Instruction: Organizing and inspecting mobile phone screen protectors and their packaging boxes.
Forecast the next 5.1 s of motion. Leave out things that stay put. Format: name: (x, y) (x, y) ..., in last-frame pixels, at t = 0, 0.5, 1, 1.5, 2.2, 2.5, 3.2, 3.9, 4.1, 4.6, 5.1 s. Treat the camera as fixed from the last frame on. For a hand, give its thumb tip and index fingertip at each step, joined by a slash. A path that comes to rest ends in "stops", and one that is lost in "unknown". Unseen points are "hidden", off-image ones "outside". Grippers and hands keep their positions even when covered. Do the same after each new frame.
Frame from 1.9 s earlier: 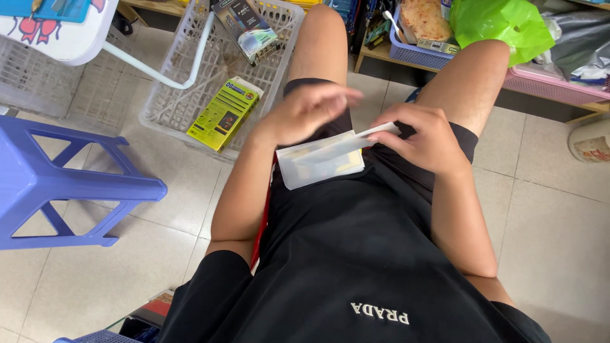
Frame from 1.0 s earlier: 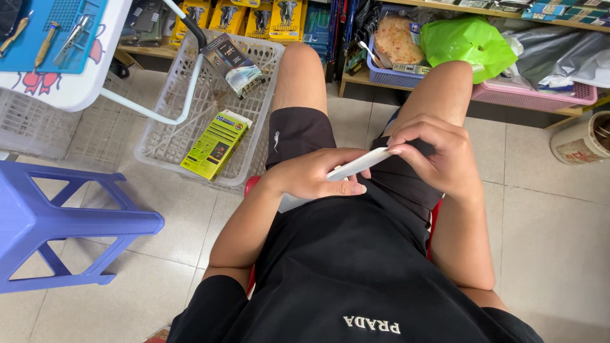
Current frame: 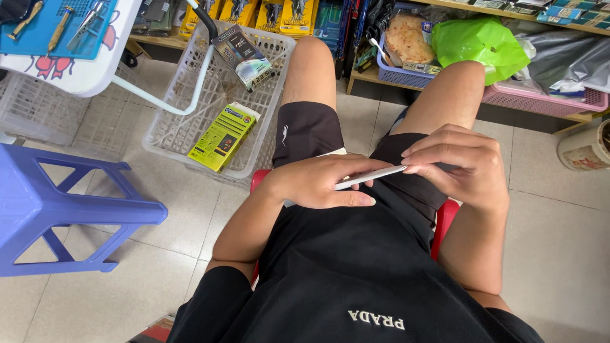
yellow tiger-print screen protector: (370, 176) (371, 174) (369, 177) (367, 179) (368, 173) (413, 151) (385, 170) (348, 120) (351, 118) (367, 143) (386, 179)
translucent white sleeve: (370, 176) (371, 174) (367, 177) (365, 179) (366, 173) (356, 163) (364, 162) (323, 94) (328, 94) (349, 110) (360, 172)
left hand: (370, 206)/(394, 169) (369, 208)/(390, 165) (362, 212)/(386, 171) (364, 212)/(389, 173) (361, 204)/(384, 168) (352, 190)/(374, 158) (369, 180)/(410, 161) (309, 106)/(370, 101) (316, 106)/(378, 98) (340, 121)/(384, 130) (376, 163)/(397, 165)
right hand: (405, 167)/(410, 159) (407, 167)/(413, 157) (408, 166)/(411, 158) (405, 169)/(409, 164) (407, 166)/(412, 160) (465, 136)/(470, 135) (432, 119)/(431, 120) (328, 231)/(311, 189) (329, 229)/(312, 182) (395, 164)/(362, 120) (415, 152)/(418, 138)

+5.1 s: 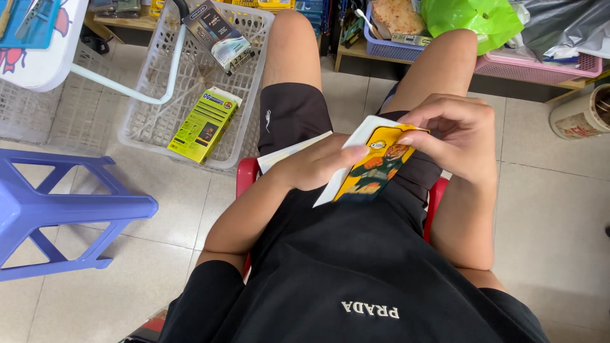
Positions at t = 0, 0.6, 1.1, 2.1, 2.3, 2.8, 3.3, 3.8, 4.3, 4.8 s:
yellow-green screen protector box: (203, 126) (203, 126) (203, 126) (203, 126) (203, 126) (210, 115) (277, 73) (300, 95) (319, 112) (317, 127)
yellow tiger-print screen protector: (375, 164) (499, 98) (467, 104) (330, 117) (327, 126) (320, 157) (336, 136) (395, 111) (377, 116) (364, 116)
translucent white sleeve: (348, 157) (362, 125) (349, 130) (330, 117) (327, 126) (320, 157) (336, 136) (395, 111) (384, 116) (366, 114)
left hand: (364, 148)/(386, 148) (345, 129)/(346, 121) (345, 131)/(342, 116) (324, 107)/(325, 91) (313, 101)/(313, 93) (234, 121)/(214, 92) (296, 104)/(267, 37) (307, 115)/(305, 59) (330, 137)/(342, 74) (327, 166)/(323, 70)
right hand: (404, 134)/(407, 118) (573, 94)/(562, 89) (546, 105)/(557, 91) (358, 128)/(369, 107) (352, 128)/(355, 105) (332, 151)/(333, 140) (364, 142)/(377, 128) (423, 134)/(475, 107) (396, 145)/(422, 97) (391, 210)/(404, 136)

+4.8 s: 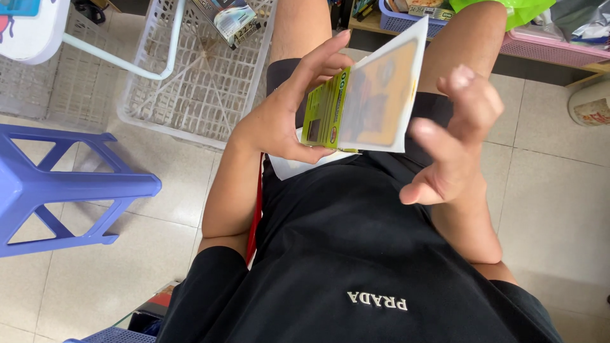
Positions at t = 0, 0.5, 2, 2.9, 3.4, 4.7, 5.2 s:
yellow-green screen protector box: (326, 110) (335, 115) (207, 96) stops
yellow tiger-print screen protector: hidden hidden (363, 118) (470, 123) (382, 159) (343, 96) (367, 125)
translucent white sleeve: hidden hidden (357, 122) (354, 126) (358, 139) (310, 61) (347, 80)
left hand: (334, 151)/(333, 43) (337, 157)/(346, 52) (362, 156)/(387, 125) (356, 138)/(364, 131) (359, 176)/(406, 131) (304, 75)/(360, 67) (344, 94)/(395, 110)
right hand: (403, 201)/(423, 120) (408, 201)/(423, 111) (375, 107)/(389, 98) (598, 108)/outside (434, 98)/(469, 64) (341, 215)/(312, 152) (411, 127)/(371, 67)

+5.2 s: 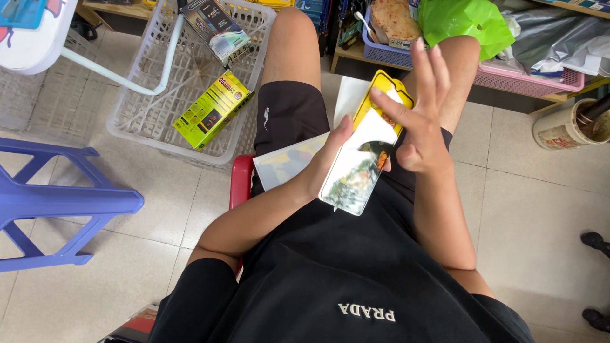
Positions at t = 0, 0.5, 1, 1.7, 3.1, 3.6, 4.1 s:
yellow-green screen protector box: (213, 109) (213, 109) (213, 109) (213, 109) (230, 98) (247, 68) (337, 95)
yellow tiger-print screen protector: (365, 145) (398, 136) (483, 121) (475, 112) (322, 143) (340, 139) (339, 157)
translucent white sleeve: (348, 103) (367, 134) (363, 126) (359, 115) (320, 144) (337, 139) (330, 158)
left hand: (345, 115)/(390, 132) (378, 140)/(389, 120) (360, 135)/(356, 122) (359, 122)/(356, 115) (253, 103)/(233, 72) (267, 86)/(221, 33) (354, 128)/(334, 61)
right hand: (407, 148)/(370, 93) (411, 129)/(417, 121) (555, 144)/(596, 123) (537, 128)/(569, 107) (343, 139)/(345, 120) (368, 133)/(372, 124) (341, 164)/(339, 153)

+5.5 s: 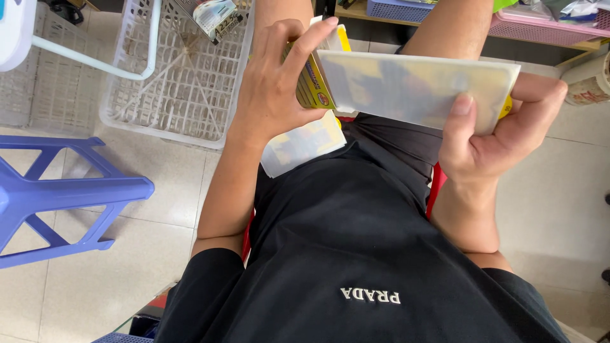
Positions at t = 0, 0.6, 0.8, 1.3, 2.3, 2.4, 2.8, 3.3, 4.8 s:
yellow-green screen protector box: (316, 76) (336, 83) (286, 47) (213, 82) (201, 100) stops
yellow tiger-print screen protector: (415, 91) (348, 85) hidden hidden hidden hidden hidden hidden hidden
translucent white sleeve: (415, 91) (344, 83) hidden hidden hidden hidden hidden hidden hidden
yellow tiger-print screen protector: (303, 143) (303, 143) (303, 143) (289, 140) (381, 149) (395, 149) (488, 88) (484, 138) (304, 89)
translucent white sleeve: (303, 143) (303, 143) (303, 143) (289, 140) (381, 149) (392, 150) (377, 120) (334, 68) (279, 41)
left hand: (327, 102)/(327, 33) (345, 118)/(329, 37) (300, 89)/(270, 12) (231, 96)/(198, 52) (355, 172)/(381, 129) (357, 174)/(400, 128) (353, 150)/(377, 135) (350, 82)/(371, 80) (291, 58)/(357, 42)
right hand: (462, 97)/(502, 97) (412, 111)/(427, 45) (330, 118)/(333, 80) (325, 118)/(332, 100) (414, 94)/(417, 95) (420, 97)/(425, 98) (574, 71)/(566, 65) outside/(581, 96) (318, 206)/(293, 148)

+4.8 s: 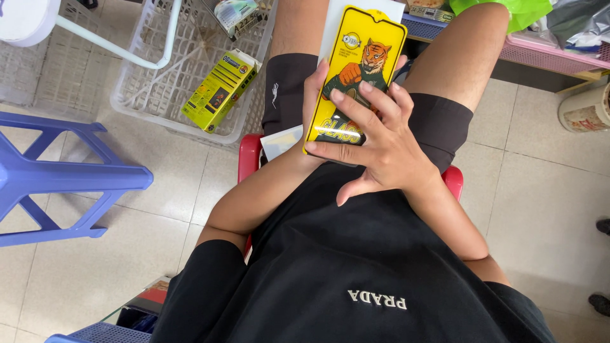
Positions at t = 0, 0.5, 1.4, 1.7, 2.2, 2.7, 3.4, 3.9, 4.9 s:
yellow-green screen protector box: (220, 91) (220, 91) (220, 91) (220, 91) (220, 91) (220, 91) (220, 91) (220, 91) (233, 62)
yellow tiger-print screen protector: (355, 88) (369, 108) (439, 130) (519, 122) (515, 101) (514, 97) (501, 89) (379, 108) (327, 143)
translucent white sleeve: (334, 38) (357, 50) (400, 115) (381, 107) (377, 100) (383, 101) (380, 104) (375, 109) (325, 143)
left hand: (318, 58)/(384, 49) (344, 74)/(387, 76) (391, 118)/(396, 112) (360, 103)/(373, 95) (368, 102)/(365, 95) (371, 102)/(366, 94) (373, 101)/(373, 93) (373, 110)/(373, 101) (255, 79)/(235, 40)
right hand: (331, 207)/(311, 148) (397, 156)/(356, 88) (449, 125)/(456, 107) outside/(601, 135) outside/(594, 109) outside (586, 92)/(607, 76) (426, 99)/(427, 93) (350, 140)/(351, 128)

